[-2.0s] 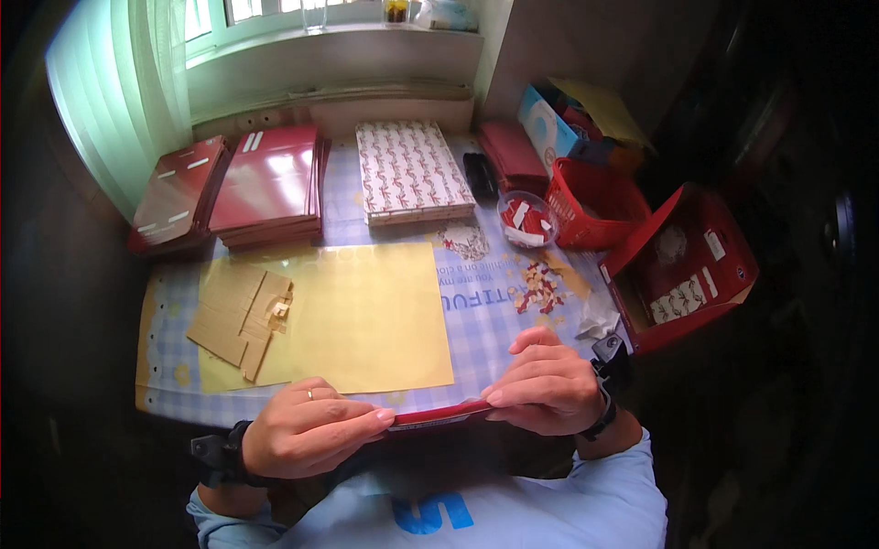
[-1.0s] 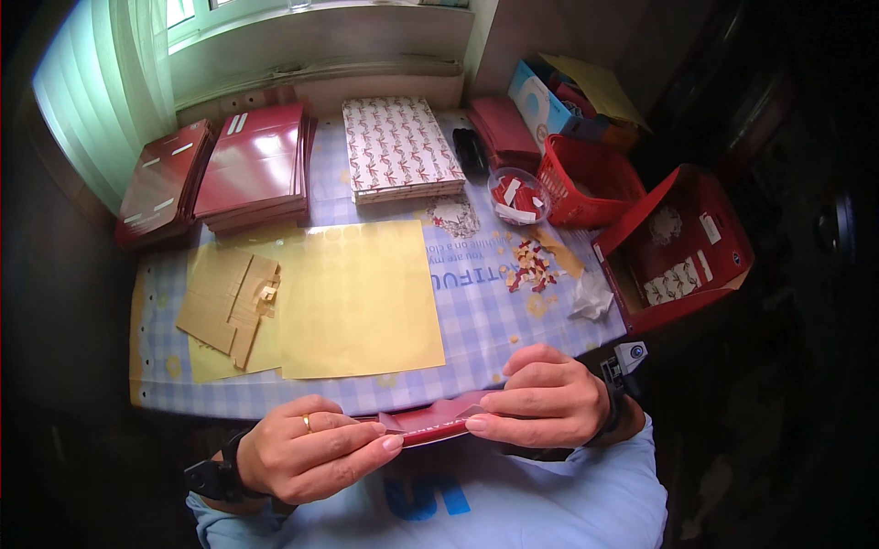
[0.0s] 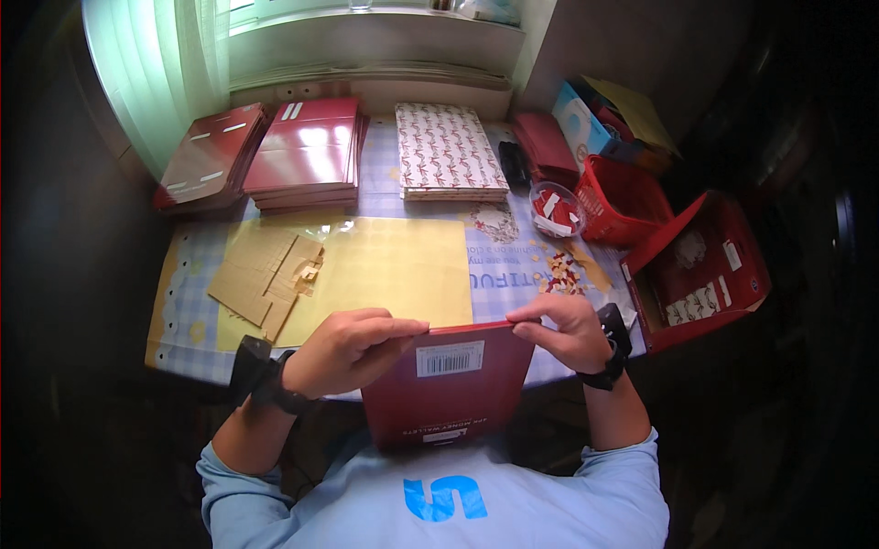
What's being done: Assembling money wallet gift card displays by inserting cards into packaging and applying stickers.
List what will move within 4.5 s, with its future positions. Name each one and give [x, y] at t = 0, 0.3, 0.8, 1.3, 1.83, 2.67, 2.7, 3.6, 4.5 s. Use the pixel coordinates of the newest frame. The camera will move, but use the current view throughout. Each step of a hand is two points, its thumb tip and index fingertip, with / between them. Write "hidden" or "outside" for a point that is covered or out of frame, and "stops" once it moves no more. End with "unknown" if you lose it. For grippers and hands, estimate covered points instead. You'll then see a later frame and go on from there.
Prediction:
red windowed money wallet package: [446, 388] [441, 386] [439, 405] [436, 405] [426, 401] [424, 406] [424, 404] [422, 400] [420, 396]
small clear round sticker: hidden hidden hidden hidden hidden [421, 254] [421, 254] [421, 251] [442, 336]
left hand: [402, 347]/[423, 331] [398, 323]/[419, 311] [413, 345]/[428, 332] [409, 356]/[432, 338] [402, 342]/[422, 328] [407, 346]/[422, 334] [406, 346]/[422, 334] [405, 343]/[421, 332] [407, 357]/[420, 332]
right hand: [518, 333]/[510, 318] [489, 318]/[478, 308] [462, 343]/[449, 337] [466, 350]/[445, 343] [432, 250]/[435, 248] [424, 247]/[427, 246] [424, 247]/[426, 245] [427, 244]/[432, 243] [464, 343]/[455, 329]

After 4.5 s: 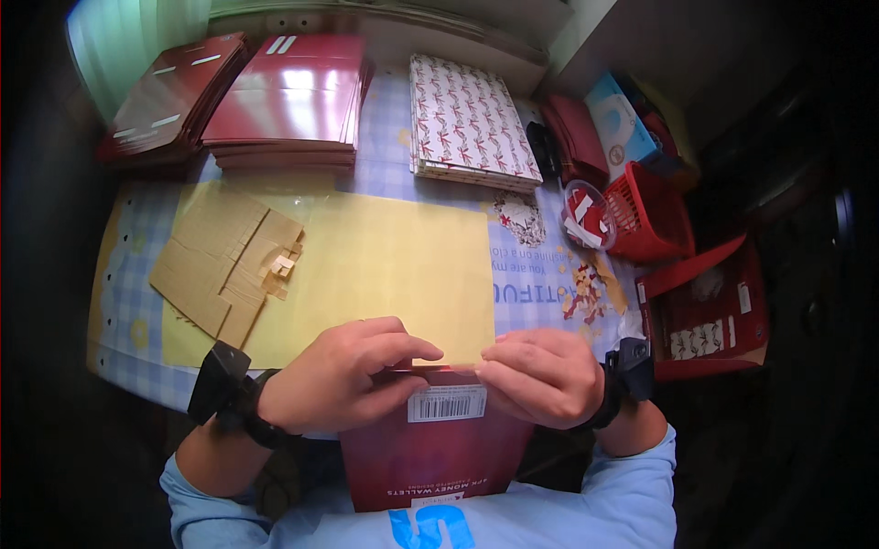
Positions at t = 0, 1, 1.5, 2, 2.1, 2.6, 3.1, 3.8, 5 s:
red windowed money wallet package: [435, 442] [426, 441] [446, 456] [573, 465] [603, 493] [457, 383] [439, 395] [433, 359] [481, 373]
left hand: [416, 387]/[435, 357] [411, 385]/[444, 363] [436, 405]/[466, 389] [445, 481]/[505, 484] [470, 501]/[532, 521] [348, 409]/[347, 359] [349, 408]/[348, 384] [324, 388]/[318, 341] [423, 438]/[391, 364]
right hand: [492, 376]/[488, 363] [482, 390]/[468, 375] [478, 396]/[479, 380] [595, 469]/[618, 420] [616, 490]/[644, 464] [478, 441]/[462, 438] [500, 381]/[514, 352] [524, 313]/[526, 276] [534, 307]/[536, 271]

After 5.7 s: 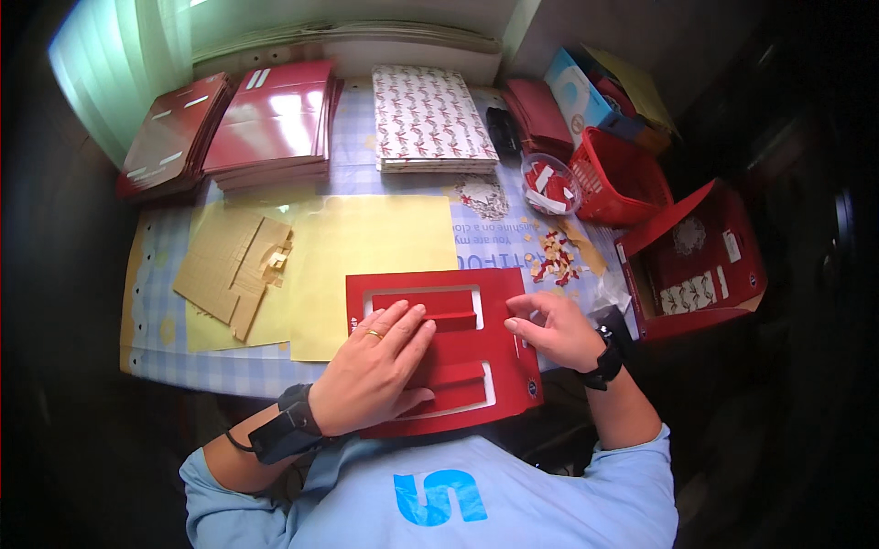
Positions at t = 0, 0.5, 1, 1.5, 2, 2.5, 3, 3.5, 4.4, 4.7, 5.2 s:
red windowed money wallet package: [439, 349] [439, 347] [418, 348] [408, 354] [398, 357] [402, 356] [401, 355] [402, 353] [404, 348] [397, 312] [395, 315]
left hand: [426, 393]/[429, 326] [420, 388]/[418, 319] [411, 390]/[409, 319] [402, 385]/[398, 335] [365, 394]/[378, 343] [362, 361]/[371, 320] [361, 367]/[368, 314] [389, 406]/[377, 336] [369, 370]/[383, 325] [362, 338]/[372, 298] [278, 223]/[276, 209]
right hand: [507, 327]/[510, 307] [507, 313]/[504, 292] [469, 325]/[443, 303] [458, 353]/[464, 279] [416, 367]/[389, 322] [409, 359]/[393, 330] [404, 371]/[383, 310] [385, 387]/[384, 311] [431, 353]/[413, 301] [465, 254]/[460, 220] [320, 161]/[333, 135]

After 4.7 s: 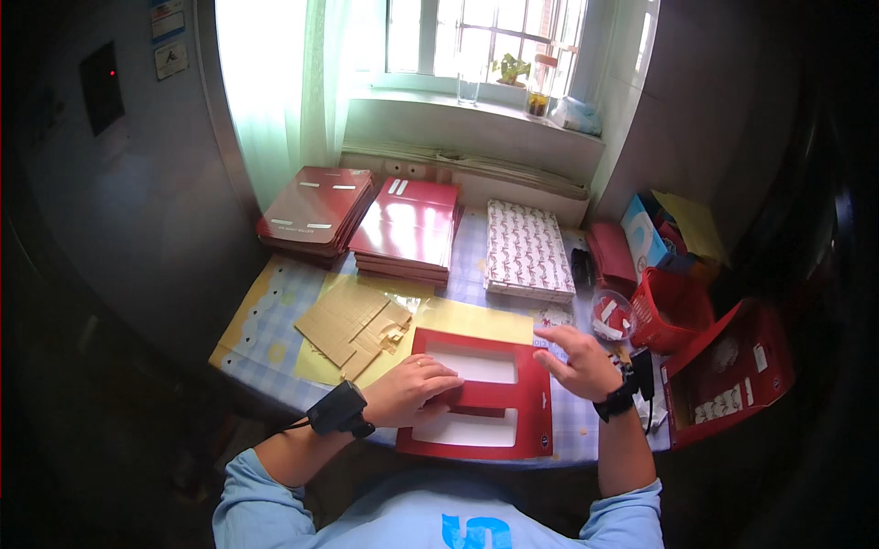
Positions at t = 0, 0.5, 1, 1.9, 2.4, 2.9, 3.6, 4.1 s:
red tri-fold money wallet card: [408, 222] [408, 222] [408, 216] [446, 247] [421, 344] [398, 389] [460, 376] [492, 386]
left hand: [444, 408]/[461, 379] [402, 306]/[403, 296] [400, 312]/[402, 305] [392, 297]/[421, 274] [385, 324]/[438, 308] [377, 346]/[419, 330] [428, 333]/[455, 345] [449, 362]/[489, 354]
right hand: [538, 358]/[539, 333] [441, 270]/[453, 252] [434, 254]/[443, 246] [576, 264]/[570, 260] [463, 424]/[468, 341] [466, 397]/[448, 376] [510, 379]/[485, 357] [507, 328]/[519, 290]

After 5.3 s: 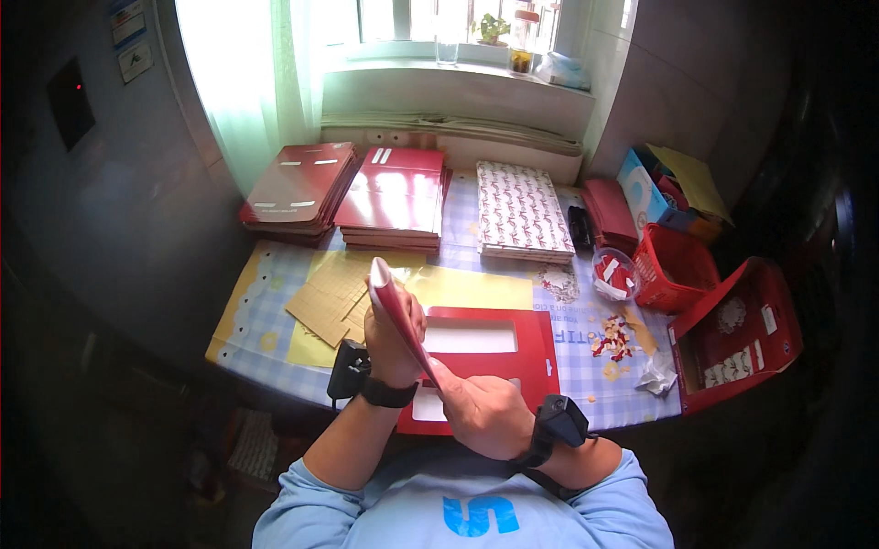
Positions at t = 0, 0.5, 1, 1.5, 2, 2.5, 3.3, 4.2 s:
red tri-fold money wallet card: [402, 323] [398, 335] [431, 333] [427, 324] [333, 251] [336, 260] [360, 252] [390, 400]
red tri-fold money wallet card: [393, 189] [393, 189] [393, 189] [393, 189] [393, 189] [390, 188] [459, 200] [490, 290]
left hand: [364, 288]/[396, 306] [324, 277]/[379, 273] [373, 294]/[410, 294] [415, 343]/[368, 294] [330, 267]/[340, 244] [332, 273]/[343, 253] [340, 305]/[393, 282] [395, 346]/[415, 344]
right hand: [448, 394]/[434, 359] [452, 392]/[433, 353] [468, 342]/[479, 313] [465, 336]/[449, 338] [438, 229]/[446, 205] [428, 232]/[434, 211] [587, 122]/[581, 129] [525, 388]/[515, 312]

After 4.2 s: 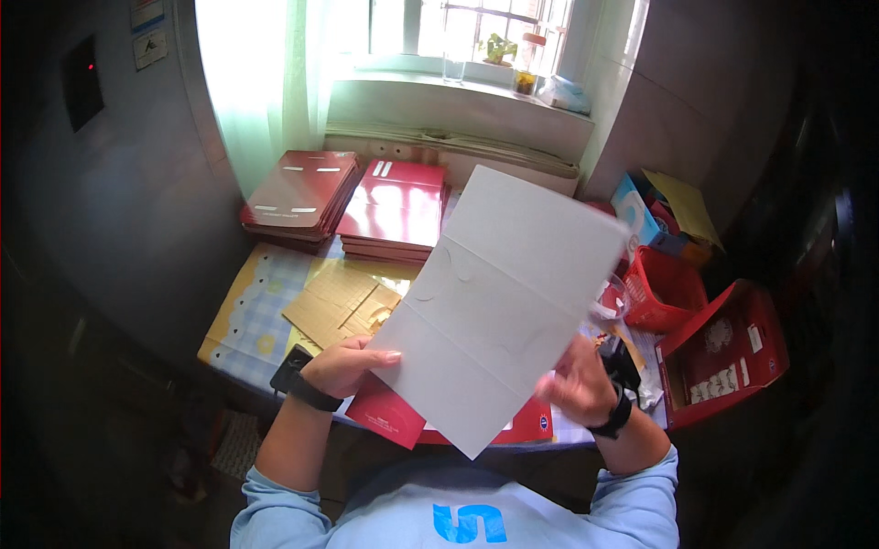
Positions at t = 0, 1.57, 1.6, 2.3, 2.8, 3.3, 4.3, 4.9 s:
red tri-fold money wallet card: [385, 409] [418, 434] [416, 435] [458, 376] [453, 359] [464, 365] [411, 340] [406, 343]
red tri-fold money wallet card: [492, 305] [479, 345] [478, 352] [448, 440] [472, 412] [478, 417] [462, 368] [451, 362]
left hand: [393, 356]/[411, 355] [380, 358]/[425, 357] [387, 361]/[426, 362] [410, 414]/[435, 404] [440, 406]/[449, 399] [463, 424]/[473, 379] [450, 380]/[447, 337] [425, 337]/[420, 304]
right hand: [524, 399]/[514, 326] [516, 396]/[503, 367] [513, 400]/[498, 371] [524, 463]/[485, 446] [509, 409]/[506, 391] [498, 389]/[476, 375] [478, 380]/[465, 370] [468, 420]/[459, 404]

